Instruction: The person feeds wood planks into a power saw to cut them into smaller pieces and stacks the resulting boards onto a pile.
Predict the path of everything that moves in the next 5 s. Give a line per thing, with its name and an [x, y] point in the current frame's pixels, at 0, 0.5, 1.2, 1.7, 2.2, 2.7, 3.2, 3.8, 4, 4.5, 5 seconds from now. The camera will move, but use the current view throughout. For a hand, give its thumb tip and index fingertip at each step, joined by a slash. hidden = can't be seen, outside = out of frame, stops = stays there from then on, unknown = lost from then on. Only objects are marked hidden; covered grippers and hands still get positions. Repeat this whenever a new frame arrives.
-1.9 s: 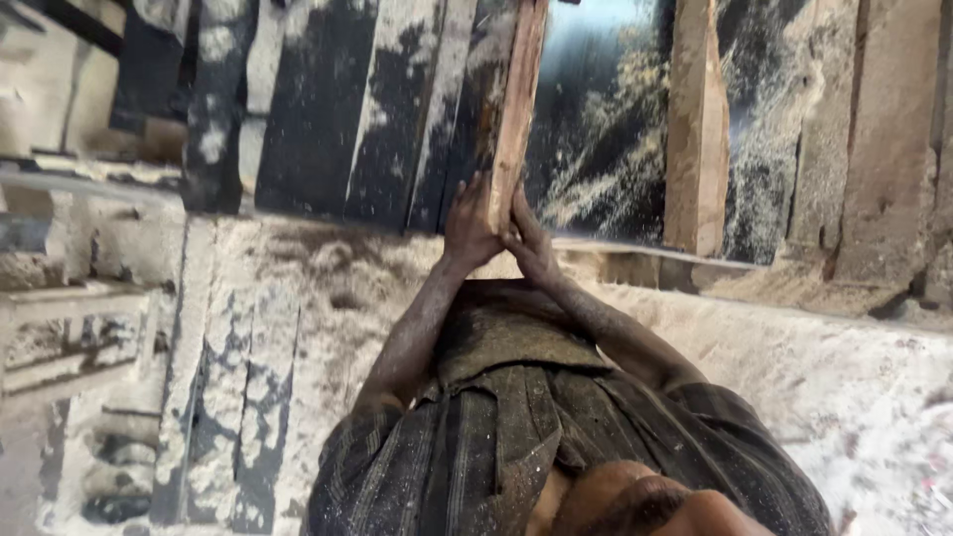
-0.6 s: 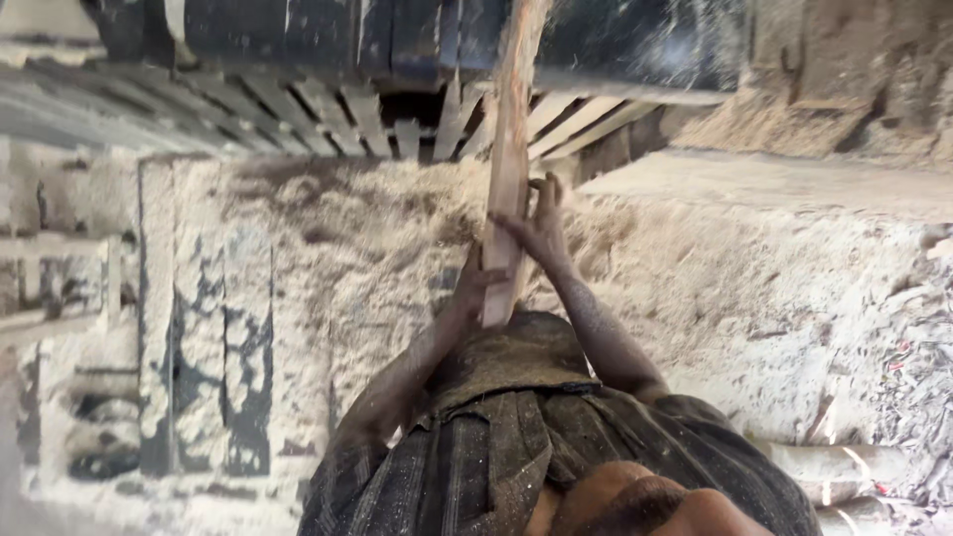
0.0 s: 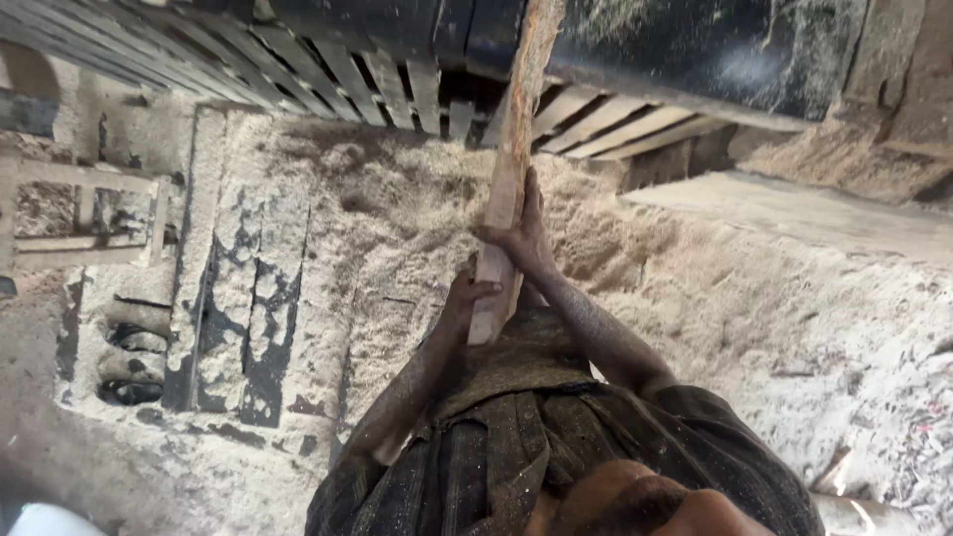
light tan rough-edged plank: [512, 167] [518, 127] [524, 51] [527, 48] [536, 13] [513, 3] [513, 3] hidden hidden hidden hidden
orange plank with a knot: hidden hidden hidden hidden hidden hidden hidden outside [892, 159] [724, 213] [632, 111]
left hand: [499, 290]/[493, 261] [528, 297]/[487, 230] [535, 163]/[491, 79] [507, 179]/[493, 130] [495, 104]/[491, 69] [483, 193]/[468, 147] [568, 299]/[567, 265] [901, 248]/[864, 221] [820, 232]/[798, 227] [625, 363]/[612, 330] [578, 236]/[567, 223]
right hand: [473, 233]/[537, 169] [484, 233]/[537, 174] [501, 83]/[557, 36] [512, 156]/[537, 119] [511, 110]/[529, 82] [548, 216]/[576, 171] outside outside/[929, 249] [805, 256]/[801, 244] [689, 290]/[727, 239] [671, 139]/[721, 74]

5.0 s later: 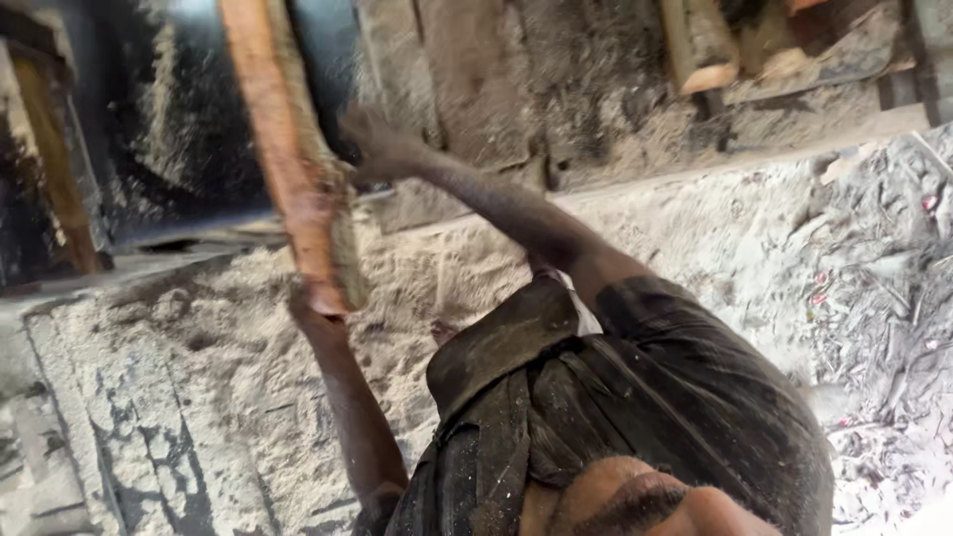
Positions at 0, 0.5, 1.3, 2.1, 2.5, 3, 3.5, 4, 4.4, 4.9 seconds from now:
orange plank with a knot: [295, 149] [249, 88] [201, 173] [183, 138] [230, 73] [268, 89] [181, 191] stops
orange bark-edged plank: hidden outside [549, 78] [439, 92] [307, 73] [300, 100] stops
pale-edged slab with rough bark: [700, 45] [700, 45] [700, 45] [700, 45] [700, 45] outside [580, 136] [534, 135] [367, 114] [131, 43]
left hand: [320, 295]/[309, 284] [276, 232]/[253, 258] [272, 238]/[248, 242] [277, 226]/[253, 222] [282, 220]/[262, 218] [279, 220]/[258, 225] [505, 218]/[496, 201] [567, 192]/[567, 192] [383, 56]/[356, 42] [222, 86]/[105, 37]
right hand: [346, 162]/[347, 80] outside [529, 202]/[534, 141] [489, 189]/[489, 135] [355, 101]/[350, 23] outside [589, 232]/[625, 158] [601, 352]/[621, 271] [463, 241]/[468, 141] outside

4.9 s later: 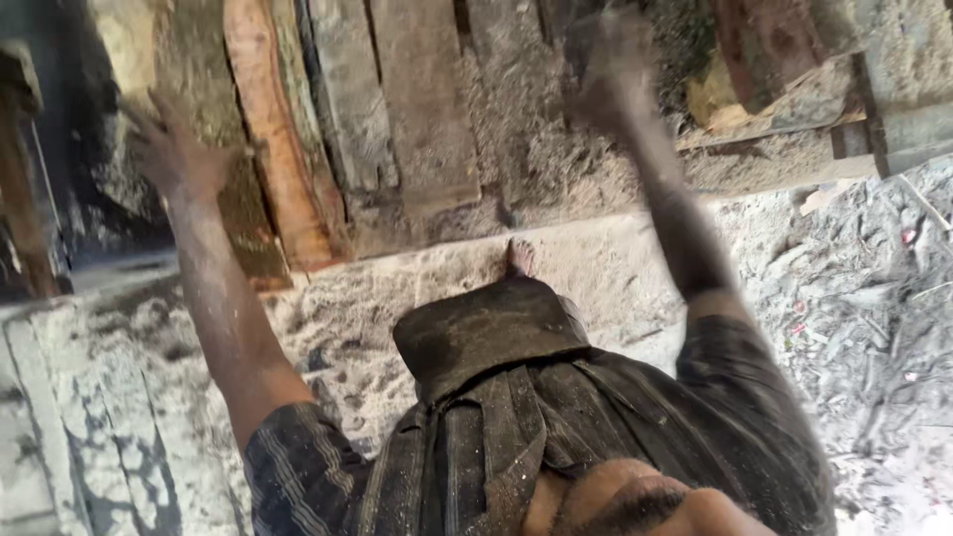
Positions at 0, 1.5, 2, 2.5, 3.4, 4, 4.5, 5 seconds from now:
pale-edged slab with rough bark: [186, 119] [173, 198] [201, 71] [201, 87] [159, 178] stops
dark reddish-brown plank: [767, 52] [430, 168] [352, 128] stops
wide yellow slab with greenish bark: [715, 92] [715, 92] [715, 92] [686, 59] [613, 233] [242, 185] [241, 154] [283, 198]
broad beige plank with grey edge: hidden [783, 15] [783, 15] [783, 15] [783, 15] [783, 15] outside [628, 83]
left hand: [250, 148]/[142, 97] [215, 128]/[106, 83] [247, 123]/[163, 73] [253, 105]/[171, 74] [636, 293]/[631, 272] [286, 179]/[199, 133] [304, 203]/[242, 143] [344, 183]/[279, 122]
right hand: [546, 105]/[580, 42] [450, 268]/[460, 214] [562, 104]/[609, 30] [647, 72]/[699, 17] [645, 411]/[687, 368] [482, 250]/[500, 177] [729, 22]/[764, 15] [595, 102]/[628, 96]

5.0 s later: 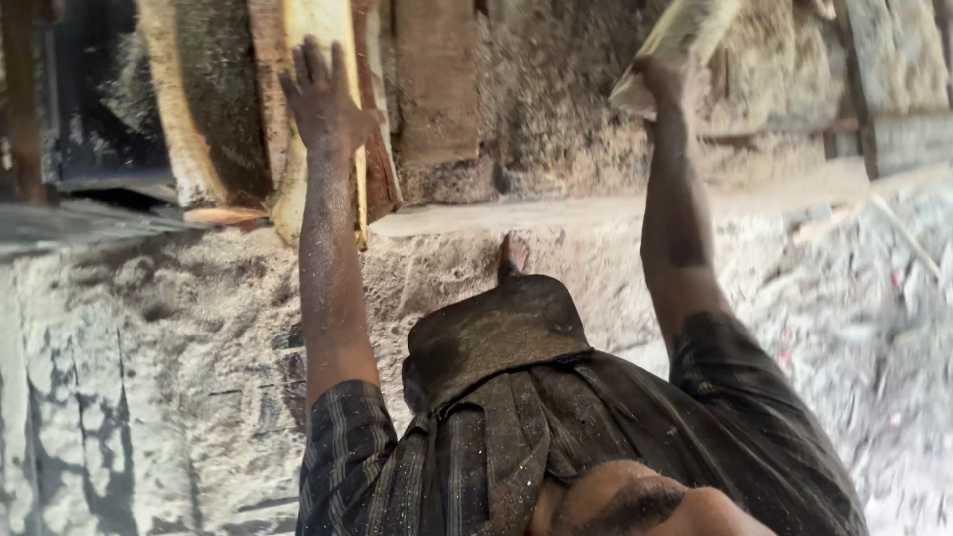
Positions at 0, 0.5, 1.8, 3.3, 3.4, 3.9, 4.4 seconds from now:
wide yellow slab with greenish bark: [320, 119] [358, 106] stops
broad beige plank with grey edge: [677, 48] [675, 258] outside hidden hidden hidden hidden
left hand: [384, 110]/[330, 36] [601, 219]/[627, 238] [294, 117]/[257, 50] outside outside outside [63, 330]/[63, 328]
right hand: [640, 66]/[672, 67] [646, 411]/[689, 370] [268, 45]/outside outside outside outside [208, 41]/[201, 34]

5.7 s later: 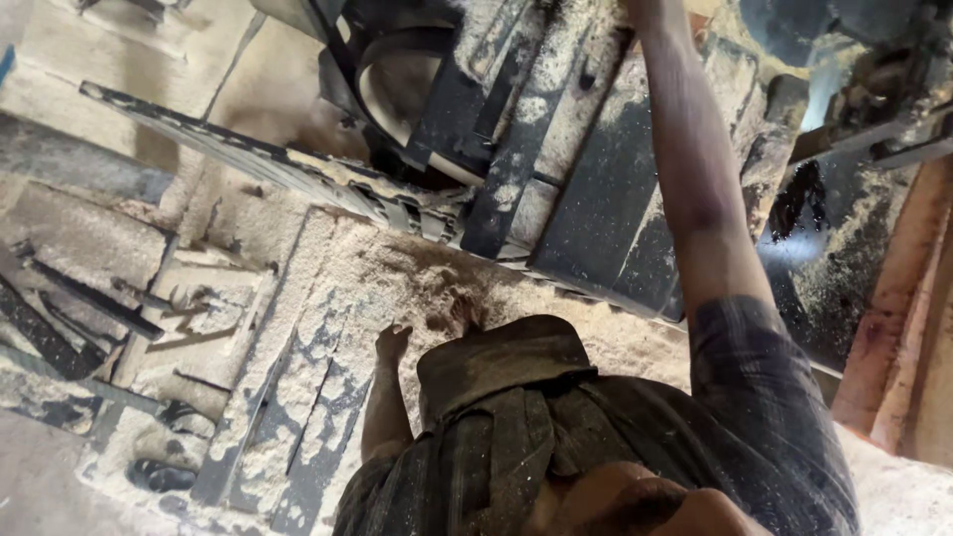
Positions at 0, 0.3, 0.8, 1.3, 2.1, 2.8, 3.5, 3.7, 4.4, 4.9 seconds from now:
pale-edged slab with rough bark: [934, 365] [934, 365] [757, 216] [748, 267] [646, 336] [666, 319] [689, 302] [708, 306] [760, 336] [831, 326]
left hand: [421, 312]/[405, 311] [426, 317]/[411, 319] [488, 303]/[480, 298] [731, 359]/[723, 335] [584, 498]/[582, 455] [613, 502]/[576, 430] [612, 431]/[582, 350] [622, 397]/[594, 318] [616, 377]/[601, 323] [610, 295]/[610, 265]
right hand: [631, 11]/outside [583, 69]/[597, 29] [742, 221]/[807, 159] [726, 294]/[786, 270] [577, 455]/[642, 395] [574, 451]/[640, 398] [591, 364]/[633, 325] [600, 328]/[639, 293] [639, 363]/[658, 326] [642, 296]/[666, 269]

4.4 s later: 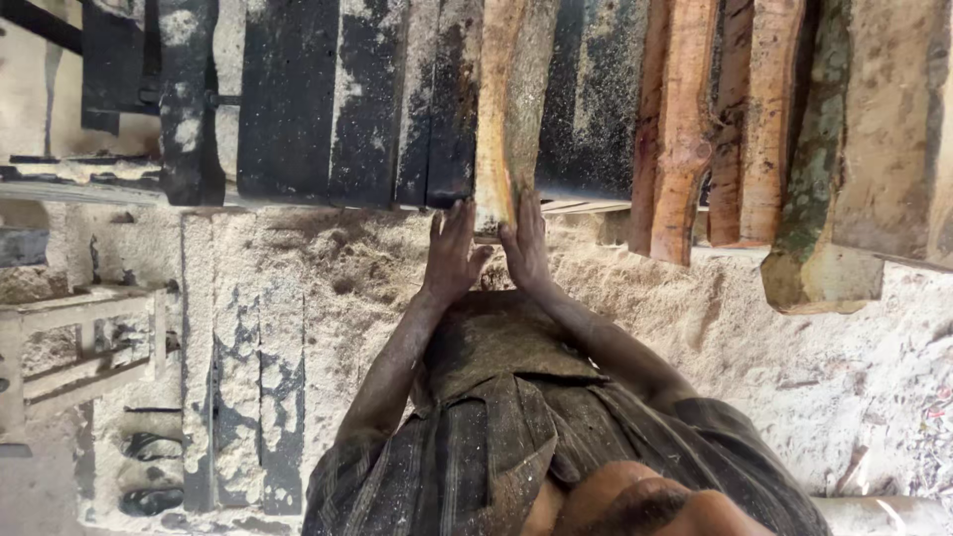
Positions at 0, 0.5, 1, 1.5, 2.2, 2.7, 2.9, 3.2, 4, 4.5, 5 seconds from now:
orange plank with a knot: [677, 134] [677, 134] [647, 105] [572, 269] [518, 355] [529, 402] [513, 408] [498, 371] [507, 316] [512, 297] [504, 142]
pale-edged slab with rough bark: [511, 112] [518, 44] [724, 361] stops
left hand: [497, 249]/[470, 197] [478, 168]/[473, 137] [529, 141]/[502, 110] [541, 363]/[531, 320] [509, 430]/[499, 387] [515, 453]/[505, 405] [503, 462]/[478, 399] [500, 419]/[457, 359] [506, 325]/[466, 267] [500, 352]/[481, 303] [493, 147]/[468, 109]
right hand: [507, 224]/[523, 182] [506, 158]/[521, 121] [618, 93]/[692, 50] [550, 279]/[605, 221] [515, 351]/[558, 294] [521, 385]/[563, 320] [509, 367]/[545, 321] [502, 356]/[532, 310] [506, 278]/[547, 240] [521, 323]/[532, 306] [538, 105]/[543, 80]

